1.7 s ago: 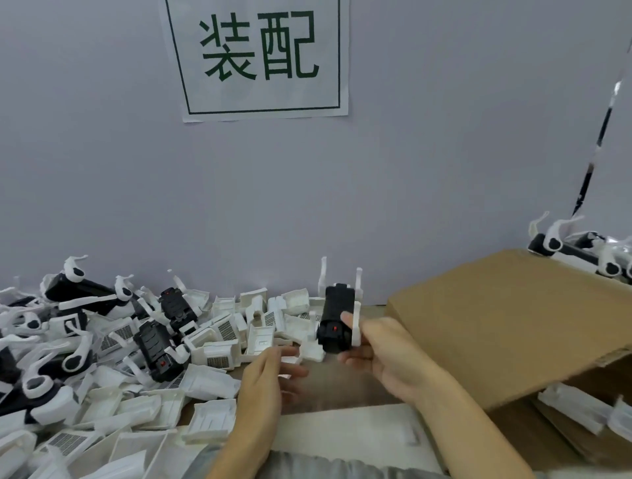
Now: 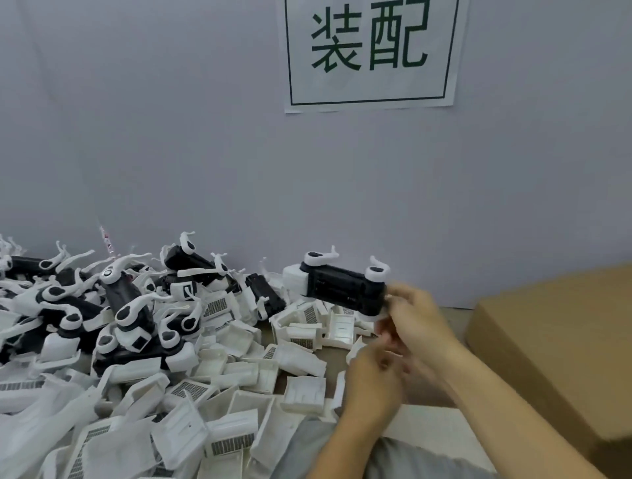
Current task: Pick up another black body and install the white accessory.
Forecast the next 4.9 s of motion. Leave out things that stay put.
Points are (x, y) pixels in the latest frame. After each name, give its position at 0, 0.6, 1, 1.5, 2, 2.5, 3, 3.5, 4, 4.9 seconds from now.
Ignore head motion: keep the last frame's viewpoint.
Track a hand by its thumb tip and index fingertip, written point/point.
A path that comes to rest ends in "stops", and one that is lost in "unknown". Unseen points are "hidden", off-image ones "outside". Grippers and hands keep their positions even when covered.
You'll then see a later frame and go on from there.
black robot dog body with white legs: (341, 286) (356, 324) (396, 332) (392, 327) (420, 343) (391, 326) (362, 339) (375, 328) stops
left hand: (377, 358)/(393, 354) (362, 314)/(358, 314) (394, 332)/(396, 325) (392, 340)/(394, 323) (400, 367)/(414, 344) (385, 335)/(389, 324) (368, 316)/(378, 323) (368, 323)/(374, 320) (376, 324)/(376, 322) (379, 326)/(377, 319)
right hand: (386, 305)/(364, 299) (403, 351)/(391, 347) (380, 370)/(380, 336) (389, 363)/(385, 322) (399, 333)/(412, 319) (415, 325)/(421, 299) (415, 338)/(403, 329) (381, 353)/(372, 348) (391, 357)/(372, 352) (386, 360)/(380, 365)

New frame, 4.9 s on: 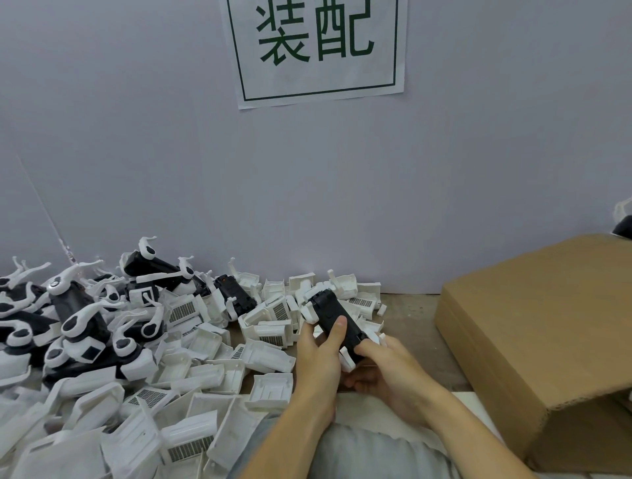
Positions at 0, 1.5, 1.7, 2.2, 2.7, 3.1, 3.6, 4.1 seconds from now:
black robot dog body with white legs: (337, 322) (337, 318) (336, 315) (278, 320) (315, 323) (349, 340) (340, 336) (343, 332)
white vented cover: hidden hidden hidden hidden (372, 337) (368, 318) (353, 321) (355, 327)
left hand: (342, 317)/(339, 310) (331, 311)/(336, 305) (337, 307)/(332, 313) (295, 298)/(301, 302) (312, 310)/(317, 304) (349, 311)/(359, 315) (347, 321)/(350, 315) (344, 315)/(354, 312)
right hand: (350, 350)/(340, 356) (350, 342)/(339, 348) (356, 322)/(335, 344) (319, 388)/(336, 368) (386, 334)/(383, 336) (383, 337)/(384, 331) (352, 335)/(355, 323) (338, 334)/(349, 311)

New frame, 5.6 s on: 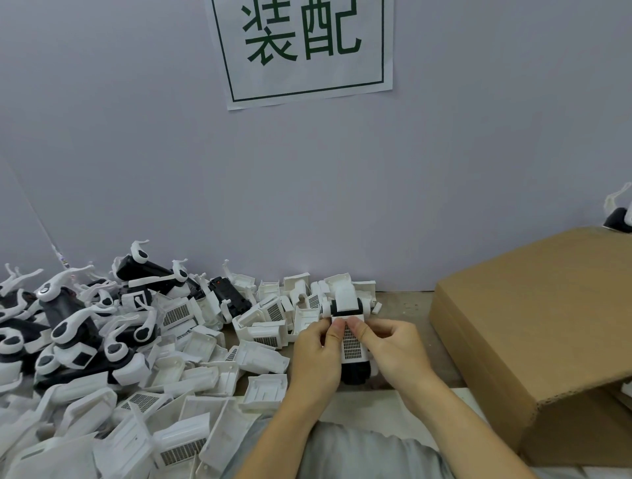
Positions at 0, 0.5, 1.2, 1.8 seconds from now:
black robot dog body with white legs: (350, 334) (347, 328) (330, 320) (372, 314)
white vented cover: (351, 341) (348, 330) (332, 315) (376, 301)
left hand: (336, 316)/(353, 326) (344, 319)/(355, 316) (336, 309)/(342, 315) (310, 305)/(315, 299)
right hand: (347, 316)/(341, 324) (355, 314)/(343, 325) (344, 320)/(344, 311) (392, 308)/(376, 315)

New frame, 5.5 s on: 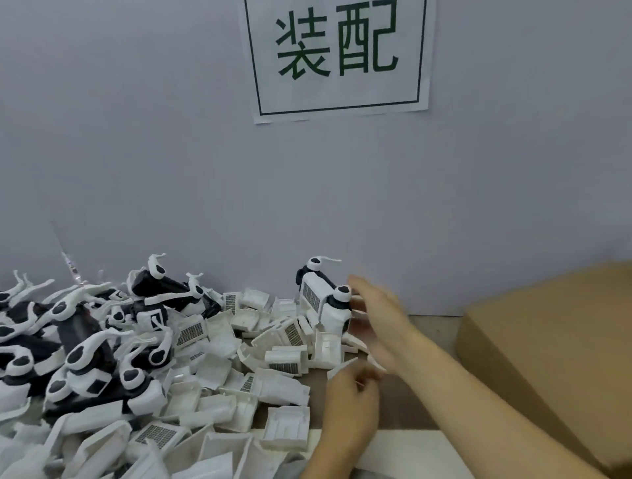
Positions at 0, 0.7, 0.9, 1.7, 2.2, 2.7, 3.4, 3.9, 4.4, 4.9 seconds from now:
black robot dog toy with white cover: hidden (385, 351) (389, 354) (391, 327) (364, 347) (367, 340) (341, 343) (348, 357) (378, 357) (384, 357)

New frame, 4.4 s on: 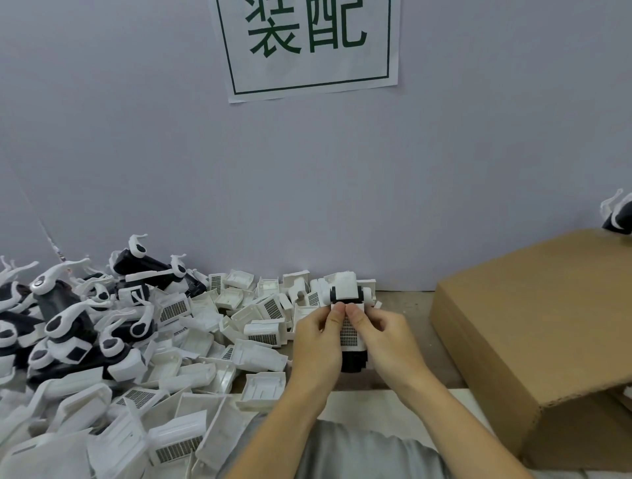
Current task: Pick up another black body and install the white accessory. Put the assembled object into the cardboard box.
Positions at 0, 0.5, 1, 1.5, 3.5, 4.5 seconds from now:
black robot dog toy with white cover: (349, 324) (355, 324) (343, 322) (368, 301) hidden hidden
left hand: (337, 302)/(357, 310) (345, 312)/(358, 307) (337, 307)/(351, 311) (318, 297)/(333, 314) (352, 345)/(362, 350) (254, 272)/(251, 254)
right hand: (348, 303)/(336, 318) (358, 308)/(341, 316) (347, 319)/(334, 316) (377, 305)/(373, 302) (441, 256)/(425, 256) (349, 348)/(335, 341)

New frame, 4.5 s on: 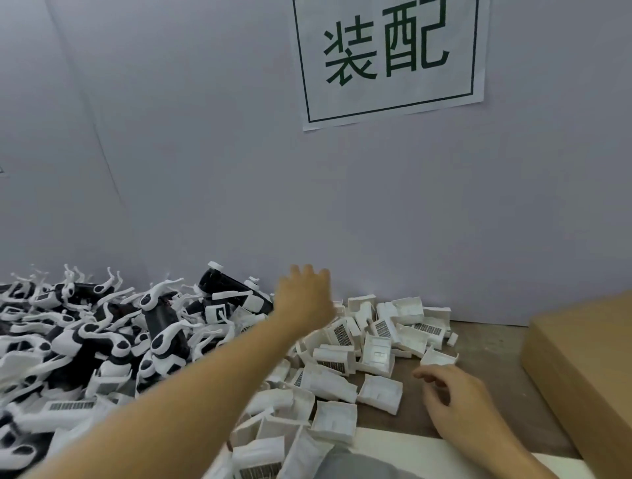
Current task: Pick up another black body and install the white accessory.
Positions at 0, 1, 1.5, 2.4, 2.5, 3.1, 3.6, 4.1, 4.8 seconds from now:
black robot dog body with white legs: (230, 287) (329, 258) (403, 356) (427, 346) (427, 347) (457, 358) (459, 354) (381, 356) (402, 350)
left hand: (324, 296)/(321, 277) (336, 266)/(339, 270) (391, 337)/(401, 342) (428, 341)/(431, 334) (427, 343)/(430, 336) (437, 372)/(456, 345) (434, 375)/(450, 347) (378, 316)/(396, 326) (378, 330)/(408, 333)
right hand: (425, 387)/(409, 376) (433, 382)/(416, 371) (447, 365)/(421, 355) (413, 374)/(414, 352) (412, 375)/(413, 355) (442, 348)/(451, 324) (443, 333)/(458, 320) (469, 336)/(465, 318) (410, 383)/(395, 363)

